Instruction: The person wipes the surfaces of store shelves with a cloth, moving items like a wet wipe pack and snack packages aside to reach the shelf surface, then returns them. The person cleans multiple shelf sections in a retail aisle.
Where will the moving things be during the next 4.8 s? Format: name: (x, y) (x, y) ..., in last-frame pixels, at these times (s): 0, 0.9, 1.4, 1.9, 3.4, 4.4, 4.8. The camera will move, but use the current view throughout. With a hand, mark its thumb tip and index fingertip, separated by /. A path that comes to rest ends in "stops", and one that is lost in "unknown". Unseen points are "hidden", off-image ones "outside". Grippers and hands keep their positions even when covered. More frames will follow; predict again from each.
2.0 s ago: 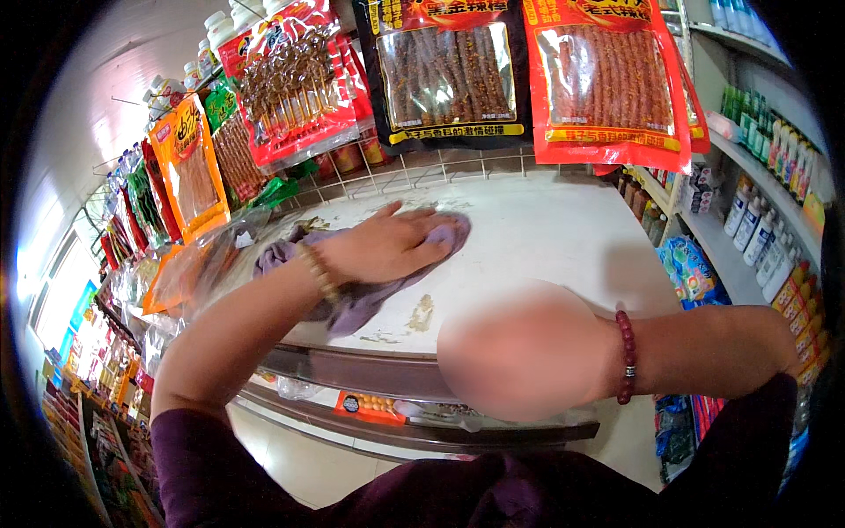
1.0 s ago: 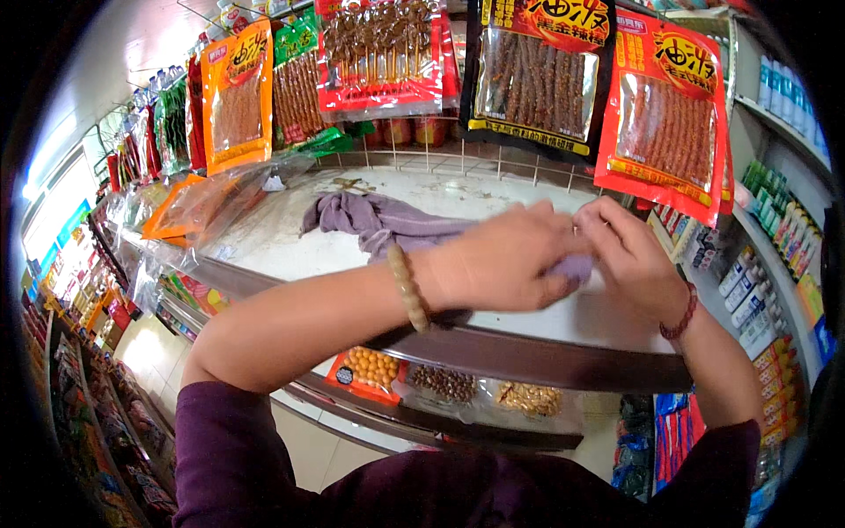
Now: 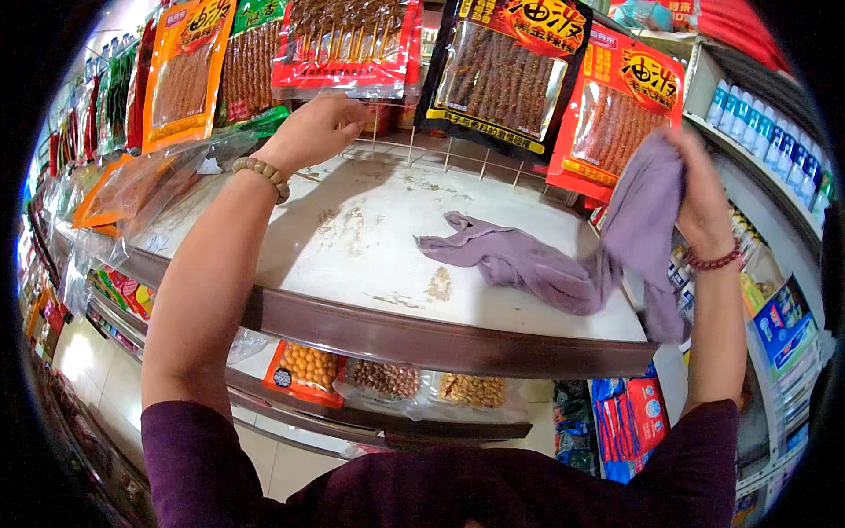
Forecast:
purple cloth: (601, 257) (524, 258) (525, 243) (541, 265) (532, 259) (529, 251) (524, 255)
left hand: (357, 126)/(365, 116) (369, 145)/(374, 141) (363, 158)/(370, 153) (359, 165)/(367, 161) (352, 180)/(358, 174) (359, 175)/(363, 174) (353, 177)/(353, 172)
right hand: (672, 125)/(655, 123) (476, 211)/(477, 215) (465, 209)/(465, 193) (487, 217)/(481, 204) (499, 209)/(478, 203) (489, 199)/(470, 194) (480, 202)/(454, 201)

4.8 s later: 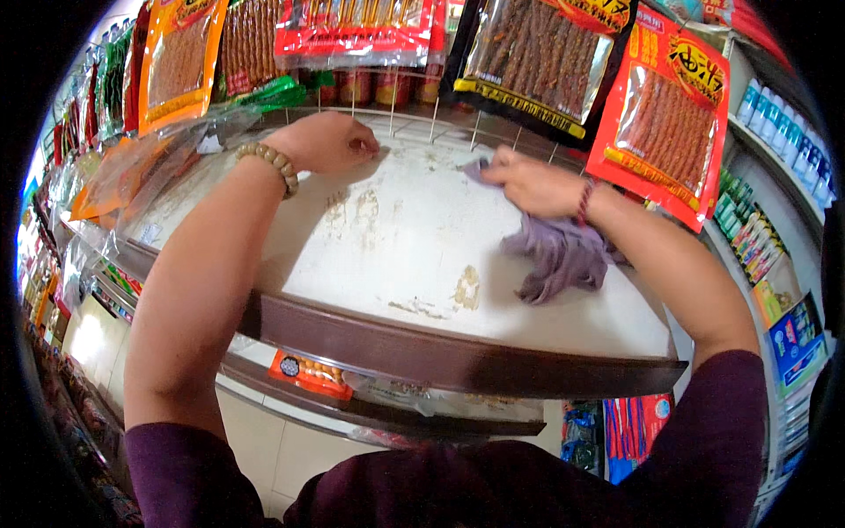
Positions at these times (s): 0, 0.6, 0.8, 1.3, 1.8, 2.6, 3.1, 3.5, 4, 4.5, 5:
purple cloth: (554, 248) (544, 235) (544, 234) (559, 258) (498, 191) (441, 174) (517, 198) (397, 165) (482, 192) (369, 158) (439, 169)
left hand: (368, 154)/(368, 148) (377, 150)/(377, 145) (356, 138)/(354, 134) (335, 141)/(332, 140) (345, 142)/(344, 143) (316, 111)/(314, 111) (279, 44)/(285, 46) (270, 14)/(278, 1) (274, 20)/(280, 9) (312, 17)/(318, 7) (284, 21)/(293, 12)
right hand: (510, 187)/(481, 183) (454, 155)/(433, 149) (465, 169)/(445, 166) (508, 206)/(480, 204) (428, 147)/(403, 148) (389, 140)/(374, 141) (448, 154)/(426, 154) (346, 141)/(339, 141) (414, 151)/(400, 148) (331, 137)/(327, 133) (369, 139)/(360, 142)

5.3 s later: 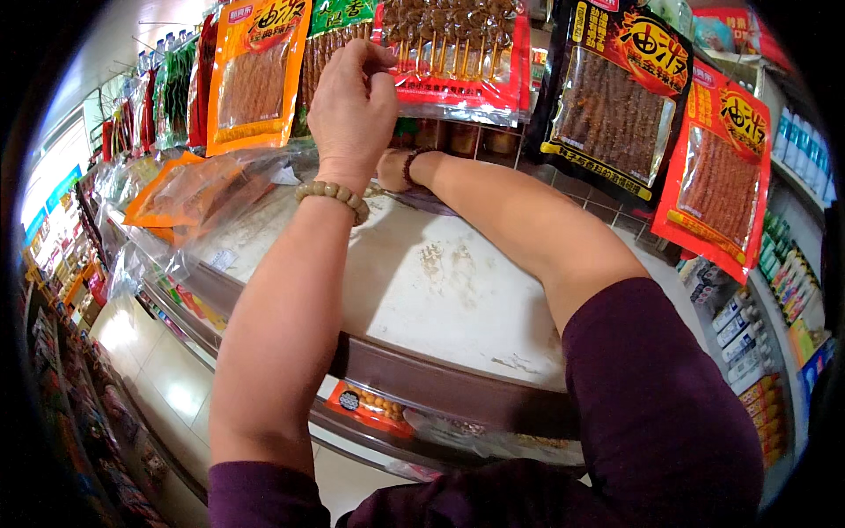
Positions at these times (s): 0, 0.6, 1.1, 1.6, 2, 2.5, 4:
purple cloth: (425, 202) (568, 258) (513, 253) (535, 263) (426, 203) (544, 235) (513, 242)
left hand: (377, 72)/(382, 63) (299, 75)/(299, 66) (300, 73)/(304, 64) (312, 72)/(319, 62) (325, 69)/(335, 60) (333, 70)/(343, 64) (321, 78)/(333, 74)
right hand: (382, 183)/(382, 182) (503, 220)/(484, 222) (457, 224)/(436, 224) (451, 225)/(431, 228) (378, 177)/(370, 176) (488, 200)/(470, 197) (459, 210)/(457, 214)

